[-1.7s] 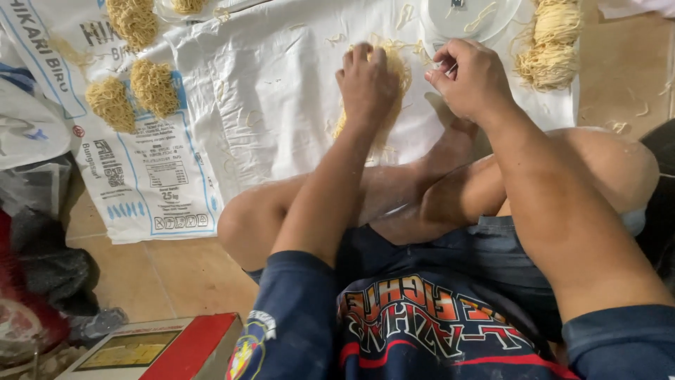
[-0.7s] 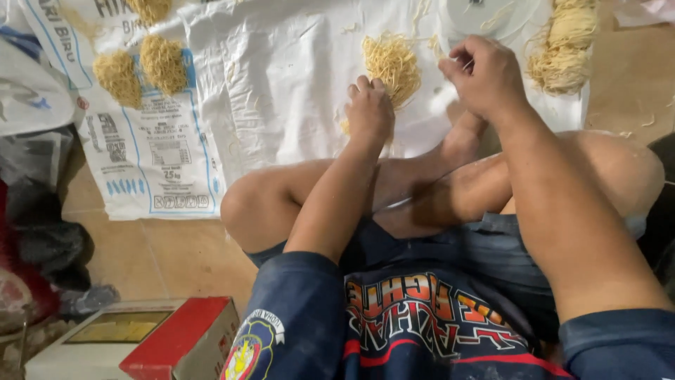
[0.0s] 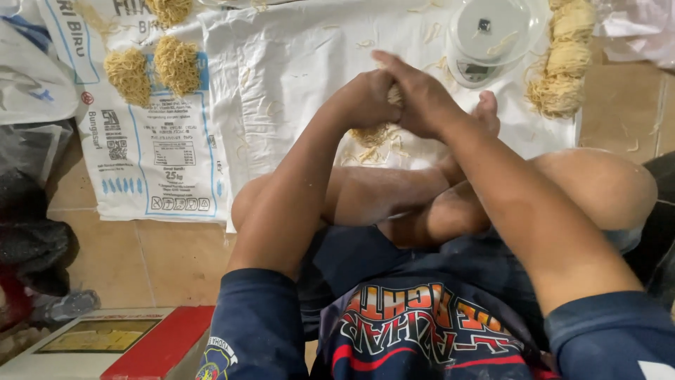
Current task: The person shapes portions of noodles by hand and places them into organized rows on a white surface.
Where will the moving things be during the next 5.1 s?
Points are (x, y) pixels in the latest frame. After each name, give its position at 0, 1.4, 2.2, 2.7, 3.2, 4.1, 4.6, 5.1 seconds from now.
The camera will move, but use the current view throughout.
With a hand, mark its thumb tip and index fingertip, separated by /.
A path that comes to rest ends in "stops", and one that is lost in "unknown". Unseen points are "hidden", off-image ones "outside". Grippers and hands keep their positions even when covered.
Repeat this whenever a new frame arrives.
yellow noodle portion: (392, 98) (391, 77) (383, 96) (392, 91) (392, 105) (391, 94) (391, 87) (391, 89)
left hand: (393, 116)/(392, 94) (392, 107)/(384, 94) (392, 122)/(379, 96) (387, 116)/(385, 88) (403, 119)/(389, 103) (389, 99)/(384, 88) (399, 110)/(391, 55) (390, 92)/(386, 71)
right hand: (394, 115)/(376, 54) (411, 89)/(402, 65) (384, 99)/(388, 84) (396, 93)/(398, 85) (390, 63)/(384, 89) (383, 64)/(390, 64) (394, 38)/(382, 71) (382, 51)/(386, 69)

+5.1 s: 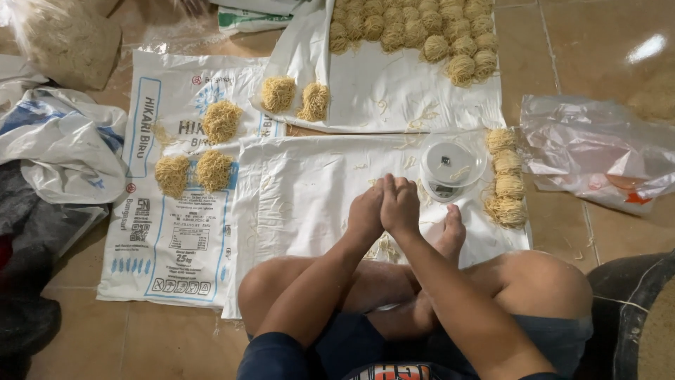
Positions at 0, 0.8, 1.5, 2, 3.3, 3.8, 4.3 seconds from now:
yellow noodle portion: (391, 202) (390, 203) (398, 204) hidden (378, 181) (386, 196) hidden
left hand: (389, 205)/(387, 190) (389, 214)/(385, 194) (398, 218)/(389, 195) (402, 220)/(391, 203) (374, 161)/(380, 163) (386, 175)/(393, 180) (389, 175)/(393, 194)
right hand: (388, 175)/(388, 188) (389, 169)/(393, 183) (398, 170)/(394, 192) (399, 173)/(396, 195) (379, 193)/(374, 201) (378, 190)/(397, 191) (399, 180)/(394, 184)

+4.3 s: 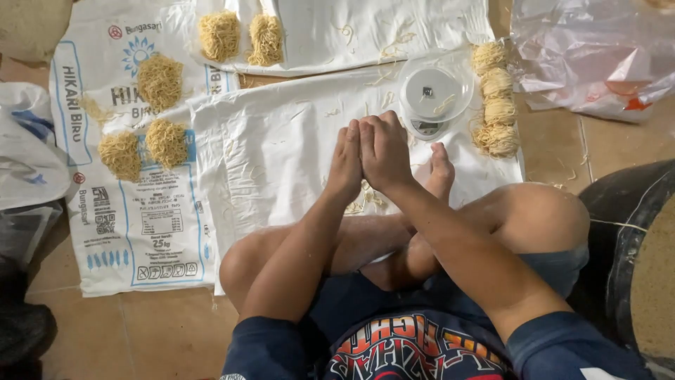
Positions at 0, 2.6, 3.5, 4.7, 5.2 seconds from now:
yellow noodle portion: (159, 81) (159, 81) (159, 81) (165, 94) (273, 150)
left hand: (349, 119)/(358, 138) (361, 135)/(375, 108) (206, 180)/(206, 174) (178, 91)/(175, 88) (290, 140)/(295, 127)
right hand: (360, 124)/(356, 128) (487, 37)/(488, 32) (211, 148)/(207, 124) (271, 170)/(289, 164) (336, 202)/(340, 188)

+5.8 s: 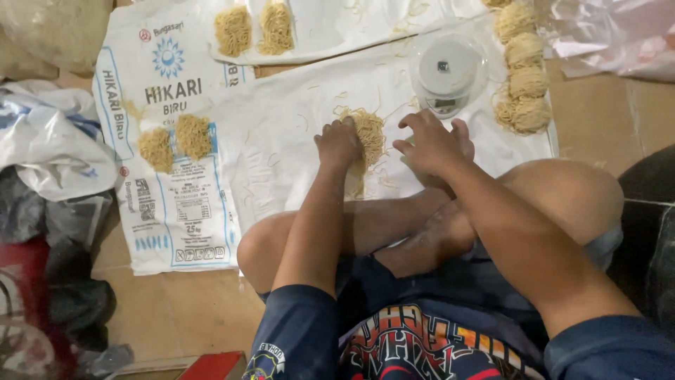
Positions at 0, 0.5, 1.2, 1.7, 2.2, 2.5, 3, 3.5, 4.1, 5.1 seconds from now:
yellow noodle portion: (365, 140) (360, 130) (357, 119) (356, 122) (352, 108) (358, 100) (360, 112) (350, 137) (362, 111) (386, 144)
left hand: (354, 138)/(349, 125) (340, 102)/(339, 91) (331, 127)/(330, 120) (348, 127)/(337, 122) (345, 82)/(337, 67) (345, 115)/(336, 103) (368, 145)/(338, 128) (346, 156)/(334, 135) (368, 144)/(330, 103) (379, 160)/(374, 146)
right hand: (398, 143)/(404, 126) (400, 140)/(406, 127) (400, 139)/(404, 126) (395, 146)/(398, 131) (392, 141)/(397, 126) (390, 144)/(397, 127) (391, 150)/(395, 135) (389, 149)/(394, 135) (387, 147)/(391, 132) (390, 152)/(393, 126)

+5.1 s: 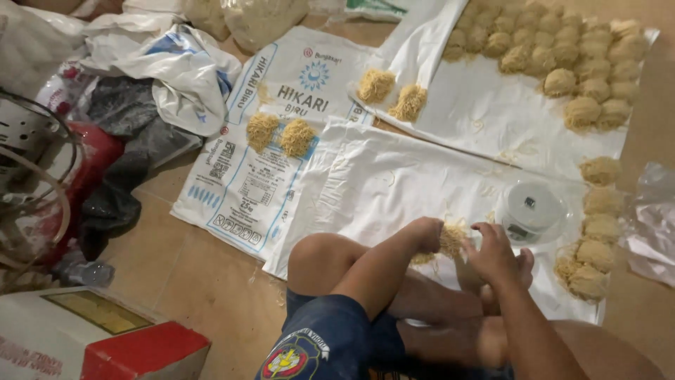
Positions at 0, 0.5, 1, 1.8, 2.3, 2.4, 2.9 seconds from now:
yellow noodle portion: (450, 239) (444, 245) (464, 230) (475, 232) (474, 230) (472, 229) (457, 245)
left hand: (437, 248)/(437, 236) (452, 240)/(451, 224) (449, 236)/(454, 221) (473, 247)/(467, 229) (466, 236)/(467, 226) (461, 235)/(459, 225) (455, 259)/(452, 243)
right hand: (461, 245)/(472, 227) (449, 251)/(450, 208) (467, 232)/(470, 227) (457, 226)/(473, 196) (467, 233)/(476, 218) (470, 239)/(477, 216) (463, 248)/(459, 223)

